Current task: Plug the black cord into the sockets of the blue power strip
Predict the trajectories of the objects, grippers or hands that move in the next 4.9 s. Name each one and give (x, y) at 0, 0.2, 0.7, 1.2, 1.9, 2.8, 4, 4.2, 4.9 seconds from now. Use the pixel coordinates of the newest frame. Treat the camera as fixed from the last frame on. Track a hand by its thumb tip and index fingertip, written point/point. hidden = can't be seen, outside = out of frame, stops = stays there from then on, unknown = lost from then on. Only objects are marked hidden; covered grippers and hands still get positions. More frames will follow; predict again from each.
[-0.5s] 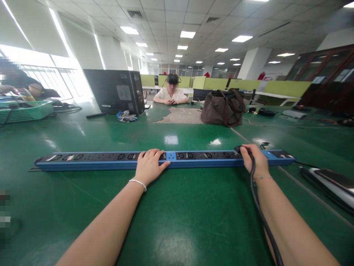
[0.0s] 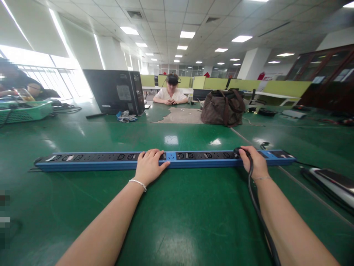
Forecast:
black power cord with plug: (249, 182) (249, 183) (243, 183) (243, 182) (243, 183) (246, 183) (281, 184) (279, 183) (274, 183)
right hand: (240, 151)/(239, 149) (240, 152)/(239, 151) (238, 155)/(237, 152) (238, 155)/(236, 152) (238, 156)/(238, 152) (240, 155)/(242, 153) (268, 154)/(271, 149) (266, 154)/(270, 149) (265, 156)/(269, 152)

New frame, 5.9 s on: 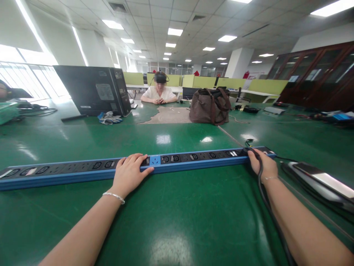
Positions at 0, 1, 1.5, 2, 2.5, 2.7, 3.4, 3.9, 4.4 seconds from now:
black power cord with plug: (259, 180) (269, 180) (272, 180) (270, 180) (270, 181) (269, 181) (272, 184) (272, 183) (273, 181)
right hand: (249, 153)/(251, 151) (263, 147)/(265, 144) (260, 151)/(262, 145) (259, 151)/(260, 146) (258, 152)/(258, 147) (257, 152)/(258, 148) (262, 156)/(258, 149) (254, 149)/(256, 149) (254, 148)/(255, 150)

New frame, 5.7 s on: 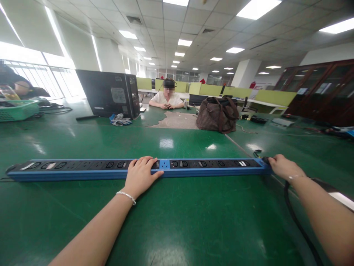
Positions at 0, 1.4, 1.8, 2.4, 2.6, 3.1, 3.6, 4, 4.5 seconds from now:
black power cord with plug: (287, 197) hidden (280, 197) (279, 196) (277, 197) (278, 197) (277, 198) stops

